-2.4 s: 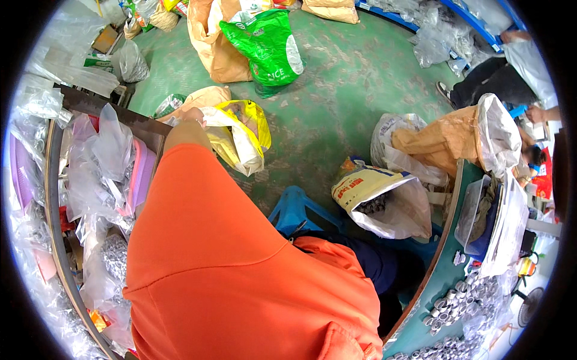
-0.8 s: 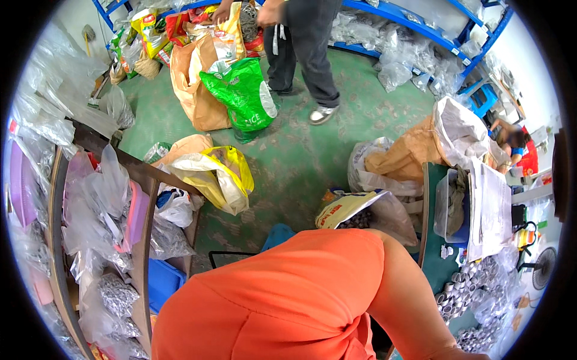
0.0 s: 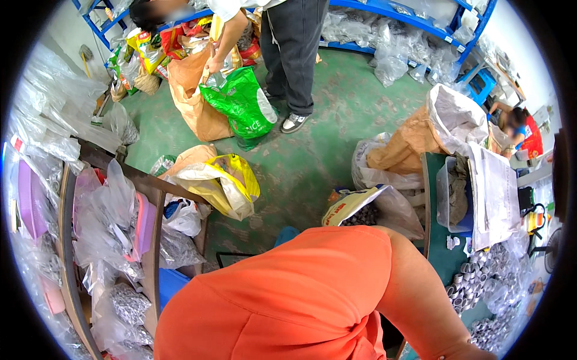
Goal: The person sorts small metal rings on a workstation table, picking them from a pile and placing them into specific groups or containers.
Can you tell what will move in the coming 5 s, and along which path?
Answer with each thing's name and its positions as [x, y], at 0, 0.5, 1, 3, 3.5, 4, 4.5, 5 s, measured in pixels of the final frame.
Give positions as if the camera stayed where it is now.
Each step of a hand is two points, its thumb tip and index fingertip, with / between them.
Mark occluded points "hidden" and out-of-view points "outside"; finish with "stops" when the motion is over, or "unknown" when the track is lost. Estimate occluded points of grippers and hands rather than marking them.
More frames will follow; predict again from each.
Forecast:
left hand: [495, 308]/[488, 322] [321, 55]/[322, 58] [319, 108]/[319, 111] [407, 355]/[413, 356] [410, 352]/[413, 353] [409, 351]/[418, 352] [416, 350]/[424, 349] [414, 352]/[427, 353]

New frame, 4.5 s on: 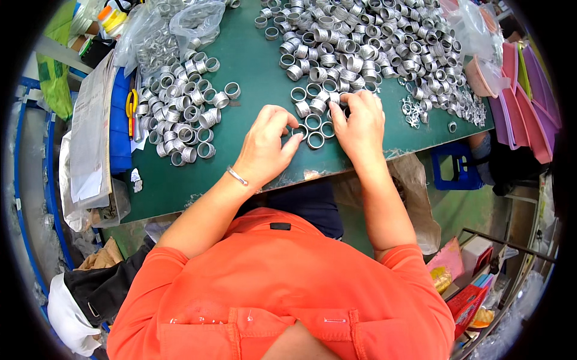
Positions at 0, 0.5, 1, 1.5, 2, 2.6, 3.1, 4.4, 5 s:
yellow and white sack: [214, 344] [214, 344] [214, 344] [214, 344] [214, 344] [214, 344] [214, 344] [214, 344] [223, 321]
silver metal ring: hidden hidden hidden hidden hidden hidden [383, 71] [177, 155] [136, 204]
left hand: [297, 137]/[293, 125] [303, 137]/[303, 111] [318, 92]/[318, 65] [315, 113]/[305, 82] [312, 117]/[302, 85] [312, 130]/[302, 92] [302, 112]/[291, 79] [175, 319]/[175, 321] [232, 335]/[232, 336]
right hand: [337, 106]/[344, 101] [349, 89]/[351, 79] [339, 83]/[339, 68] [389, 118]/[400, 112] [417, 150]/[420, 147] [384, 74]/[388, 63] [378, 74]/[384, 76] [175, 163]/[178, 161] [141, 209]/[144, 205]

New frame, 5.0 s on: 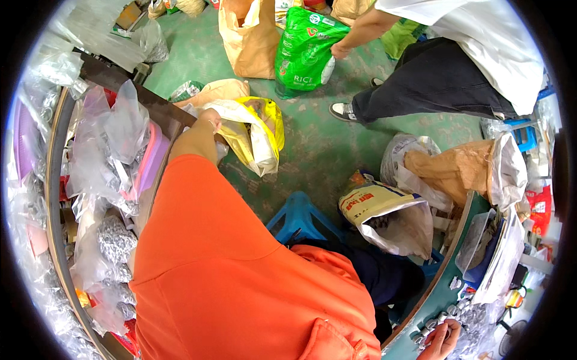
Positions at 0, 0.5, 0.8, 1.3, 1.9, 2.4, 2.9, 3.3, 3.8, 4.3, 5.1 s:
yellow and white sack: [248, 133] [252, 135] [254, 133] [253, 133] [257, 138] [248, 128] [276, 143] [276, 143] hidden hidden hidden
silver metal ring: [446, 333] [445, 336] [439, 343] [434, 345] [436, 342] [433, 344] [411, 339] outside outside hidden hidden
left hand: [217, 114]/[216, 112] [232, 106]/[225, 112] [262, 129]/[255, 127] [255, 144]/[260, 148] [278, 172]/[272, 176] [206, 89]/[211, 91] [281, 69]/[273, 59] [437, 160]/[454, 151] [385, 357]/outside [376, 351]/[380, 356] outside
right hand: [444, 325]/[443, 323] [443, 328]/[443, 325] [436, 334]/[434, 333] [432, 337]/[430, 336] [432, 334]/[432, 331] [430, 336]/[432, 330] [403, 338]/[411, 335] [386, 357]/[392, 359] outside outside outside

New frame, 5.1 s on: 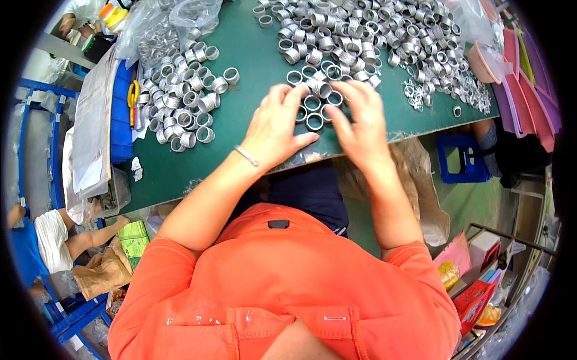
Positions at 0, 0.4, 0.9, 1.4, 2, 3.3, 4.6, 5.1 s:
silver metal ring: hidden hidden hidden hidden hidden hidden outside [436, 6]
left hand: [307, 135]/[301, 92] [297, 145]/[294, 119] [292, 144]/[288, 120] [293, 148]/[289, 122] [291, 148]/[289, 123] [285, 107]/[286, 90] [332, 124]/[336, 73] [332, 123]/[335, 70]
right hand: [329, 113]/[336, 92] [319, 111]/[323, 91] [293, 93]/[306, 83] [416, 147]/[417, 132] [358, 41]/[357, 27] [391, 9]/[395, 3] outside [434, 17]/[453, 4]

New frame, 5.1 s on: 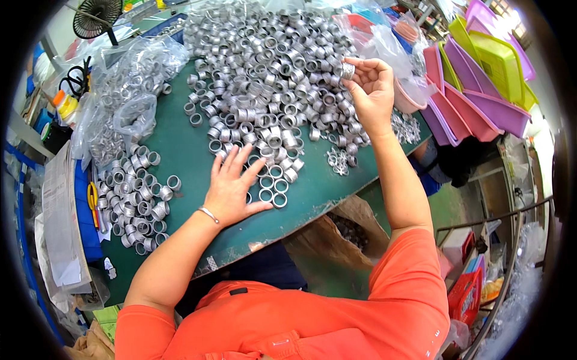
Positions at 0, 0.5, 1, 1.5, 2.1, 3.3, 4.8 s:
left hand: [268, 207]/[262, 160] [263, 204]/[260, 157] [261, 200]/[258, 163] [255, 212]/[251, 177] [234, 214]/[231, 194] [236, 241]/[234, 225] [232, 202]/[230, 198]
right hand: [346, 82]/[365, 61] [355, 226]/[355, 222] [264, 195]/[265, 175] [330, 121]/[325, 111] [311, 161]/[303, 152] [248, 237]/[246, 215] [222, 150]/[215, 139]

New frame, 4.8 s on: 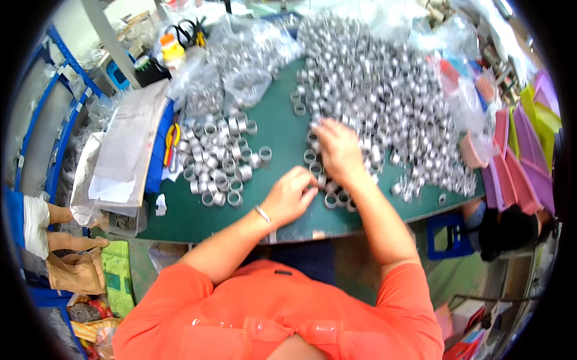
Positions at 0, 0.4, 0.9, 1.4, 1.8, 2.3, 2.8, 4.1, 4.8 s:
silver metal ring: hidden hidden hidden [344, 197] [344, 197] [336, 186] [318, 213] hidden hidden
silver metal ring: hidden hidden hidden [361, 193] [341, 216] stops
silver metal ring: hidden hidden hidden [306, 207] [297, 215] stops
left hand: [313, 191]/[313, 186] [320, 199]/[317, 167] [309, 204]/[312, 186] [298, 203]/[303, 198] [293, 210]/[303, 203] [296, 212]/[298, 192] [316, 225]/[312, 188] [297, 224]/[304, 204] [298, 219]/[304, 205]
right hand: [321, 143]/[319, 132] [325, 181]/[320, 164] [315, 212]/[316, 189] [357, 199]/[361, 194] [339, 220]/[346, 218] [342, 187]/[343, 183] [334, 207]/[335, 197] [392, 193]/[403, 184] [351, 286]/[355, 283]

